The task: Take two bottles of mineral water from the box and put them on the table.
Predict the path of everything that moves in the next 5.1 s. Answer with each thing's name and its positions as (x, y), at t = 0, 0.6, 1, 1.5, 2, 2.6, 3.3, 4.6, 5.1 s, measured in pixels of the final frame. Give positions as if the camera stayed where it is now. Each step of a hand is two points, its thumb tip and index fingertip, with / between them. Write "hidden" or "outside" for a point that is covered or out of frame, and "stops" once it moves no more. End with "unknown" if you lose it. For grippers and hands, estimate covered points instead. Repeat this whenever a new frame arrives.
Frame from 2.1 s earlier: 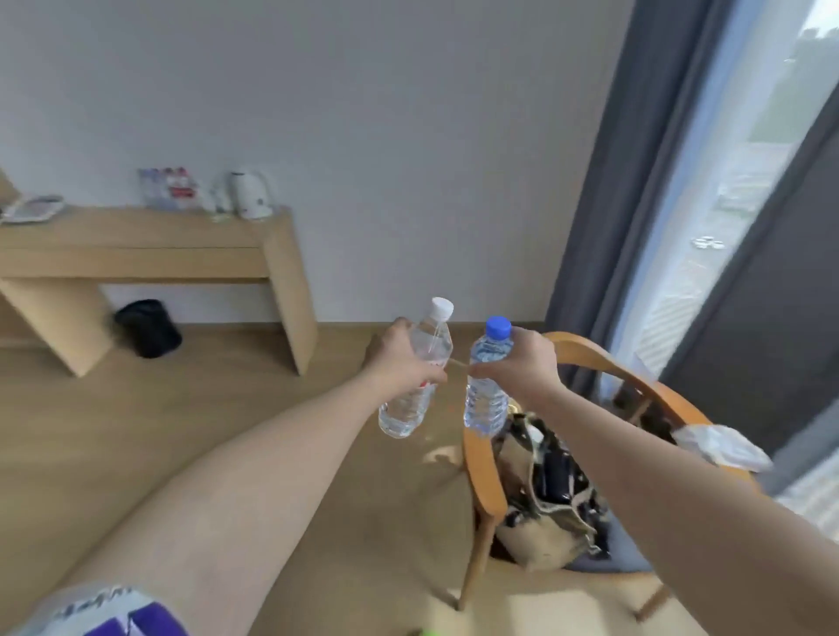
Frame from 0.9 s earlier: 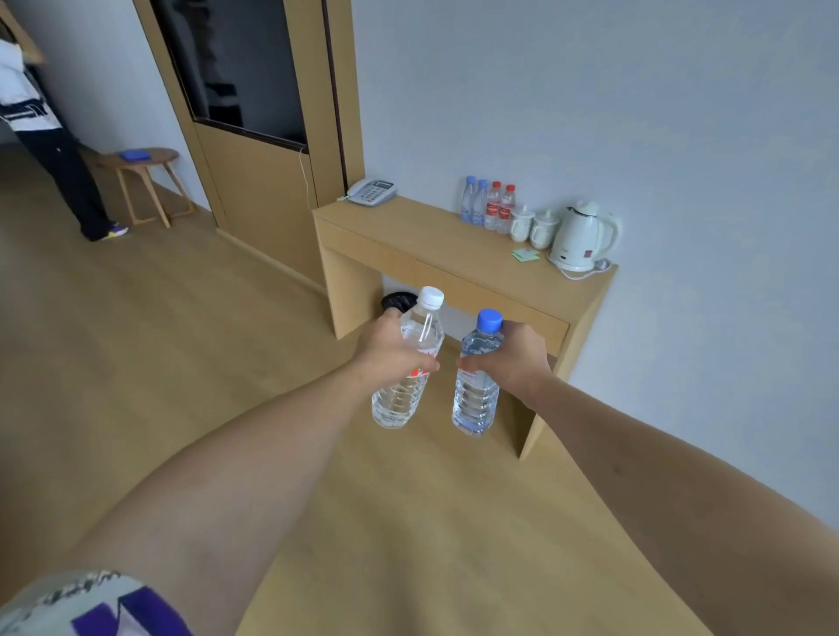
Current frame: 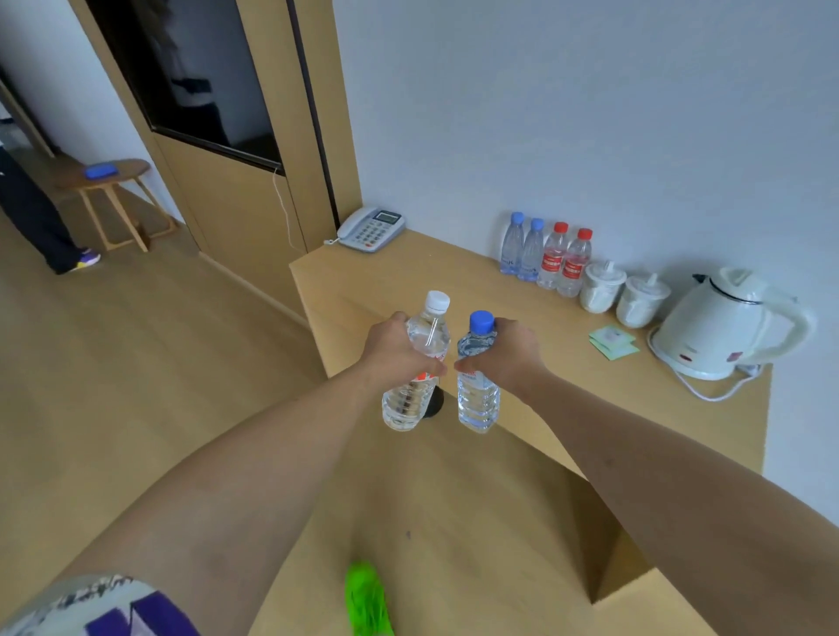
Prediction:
white-capped bottle with red label: (418, 363) (414, 253) (438, 234) (464, 221) (471, 217) (466, 210) (448, 197) hidden hidden
clear bottle with dark blue cap: (478, 374) (451, 267) (468, 242) (482, 221) (482, 212) (477, 208) (478, 201) hidden hidden
left hand: (450, 370)/(420, 337) (433, 264)/(421, 242) (449, 246)/(447, 225) (469, 232)/(470, 216) (473, 229)/(476, 211) (469, 221)/(470, 196) (479, 205)/(492, 186) unknown
right hand: (457, 365)/(476, 344) (442, 271)/(463, 259) (462, 246)/(477, 228) (485, 230)/(496, 212) (498, 220)/(505, 205) (494, 221)/(506, 195) (496, 231)/(516, 209) unknown

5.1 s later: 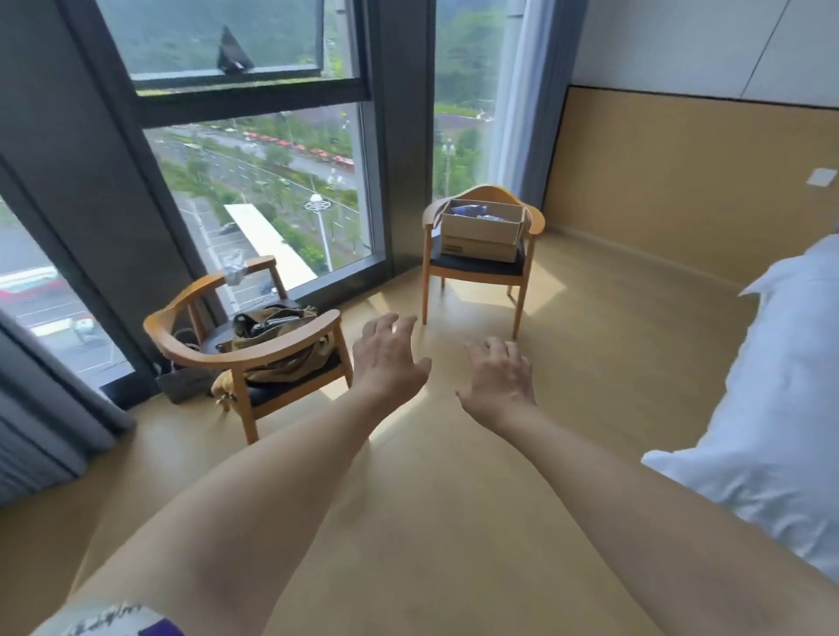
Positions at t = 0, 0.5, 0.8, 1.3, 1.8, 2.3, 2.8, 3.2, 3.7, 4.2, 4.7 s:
purple-capped Ganten bottle: hidden (467, 211) (467, 211) (467, 211) (467, 211) (467, 211) (467, 211) (469, 212) (469, 207) (470, 174) (430, 160)
white-capped bottle with white label: hidden hidden hidden (498, 223) (498, 223) (498, 223) (498, 223) (499, 223) (499, 218) (489, 180) (458, 158)
left hand: (428, 355)/(411, 314) (461, 269)/(451, 243) (463, 237)/(456, 218) (451, 199)/(448, 189) (460, 192)/(457, 183) (472, 194)/(468, 189) (465, 210)/(466, 206) (465, 215)/(466, 209) (463, 212)/(467, 204) (476, 179)/(471, 173) (438, 161)/(426, 155)
right hand: (459, 383)/(468, 349) (476, 283)/(484, 266) (476, 241)/(483, 227) (466, 206)/(470, 198) (471, 195)/(480, 190) (484, 205)/(490, 204) (487, 220)/(484, 220) (488, 226)/(487, 225) (488, 221)/(489, 219) (482, 179)/(490, 179) (446, 156)/(450, 153)

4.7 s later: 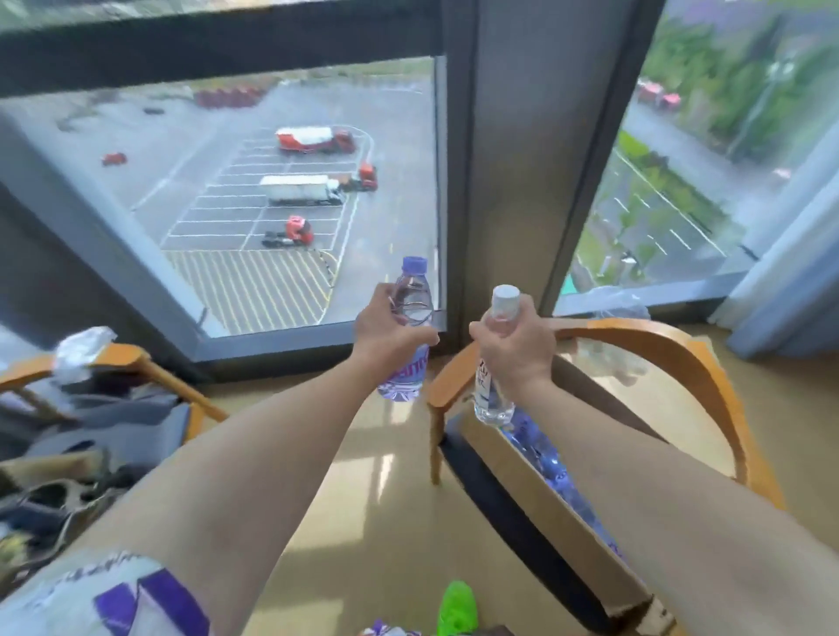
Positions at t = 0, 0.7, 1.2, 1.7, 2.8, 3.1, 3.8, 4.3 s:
purple-capped Ganten bottle: (408, 330) outside hidden hidden hidden hidden hidden hidden
white-capped bottle with white label: (497, 358) outside hidden hidden hidden hidden hidden hidden
left hand: (436, 337)/(408, 304) outside unknown
right hand: (476, 325)/(497, 318) outside unknown

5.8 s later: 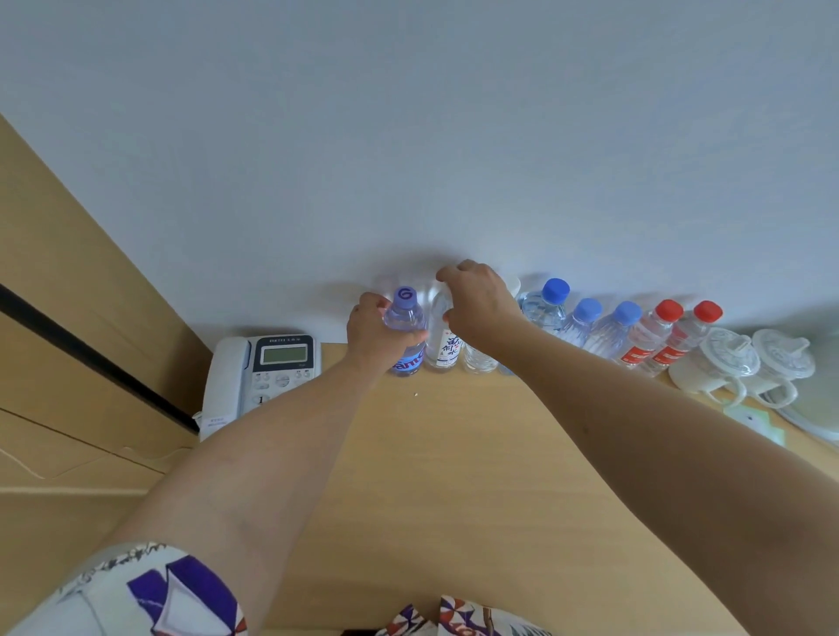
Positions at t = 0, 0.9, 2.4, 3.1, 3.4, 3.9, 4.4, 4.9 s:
left hand: (424, 332)/(388, 310) (582, 403)/(570, 339) unknown
right hand: (459, 311)/(448, 285) (624, 437)/(661, 368) unknown

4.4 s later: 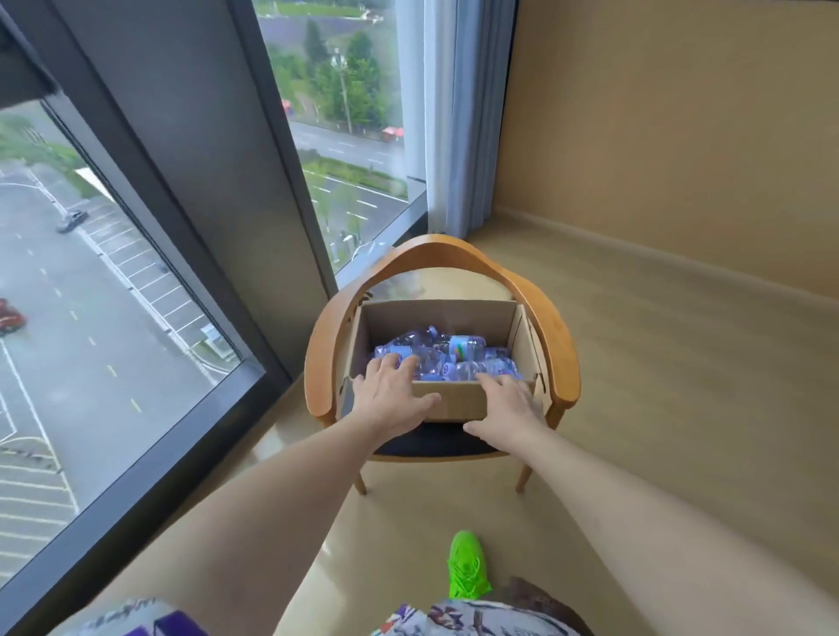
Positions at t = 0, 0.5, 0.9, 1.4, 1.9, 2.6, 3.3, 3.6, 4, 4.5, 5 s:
purple-capped Ganten bottle: (404, 357) (404, 357) (404, 357) (415, 356) (423, 346) (278, 410) hidden hidden hidden hidden hidden
Ganten bottle with colorful sticker: (478, 371) (478, 371) (478, 371) (481, 372) (483, 350) (349, 335) hidden hidden hidden hidden hidden
left hand: (437, 392)/(416, 355) (436, 351)/(426, 328) (433, 362)/(432, 340) (413, 366)/(419, 353) (424, 362)/(417, 338) (304, 386)/(247, 393) unknown
right hand: (461, 423)/(477, 374) (493, 369)/(485, 346) (476, 380)/(469, 365) (466, 380)/(462, 371) (486, 365)/(474, 348) (316, 347)/(325, 317) unknown

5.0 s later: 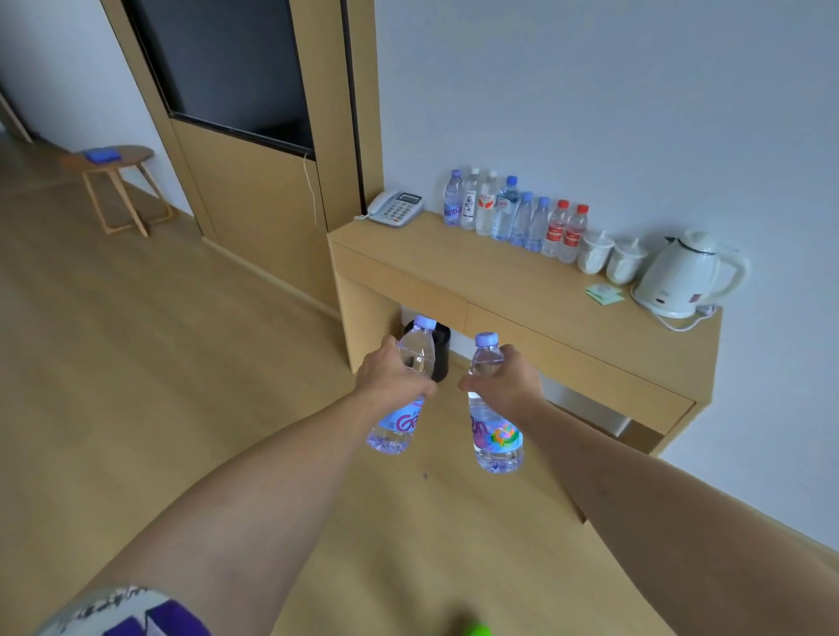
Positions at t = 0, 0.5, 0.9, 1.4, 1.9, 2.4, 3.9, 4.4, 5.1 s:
purple-capped Ganten bottle: (405, 386) (392, 263) (392, 227) (404, 189) (424, 183) (433, 181) (433, 174) stops
Ganten bottle with colorful sticker: (493, 404) (451, 276) (436, 239) (431, 207) (441, 202) (440, 201) (430, 193) stops
left hand: (431, 389)/(406, 361) (412, 270)/(394, 257) (409, 235)/(393, 224) (420, 192)/(412, 185) (431, 192)/(433, 183) (439, 189)/(440, 180) (433, 185)/(432, 176) (429, 181)/(429, 173) (425, 170)/(428, 160)
right hand: (462, 381)/(485, 364) (431, 262)/(446, 256) (418, 227)/(433, 224) (419, 201)/(432, 196) (431, 196)/(447, 193) (428, 198)/(447, 193) (424, 192)/(438, 188) (429, 192)/(435, 186) (428, 191)/(440, 180)

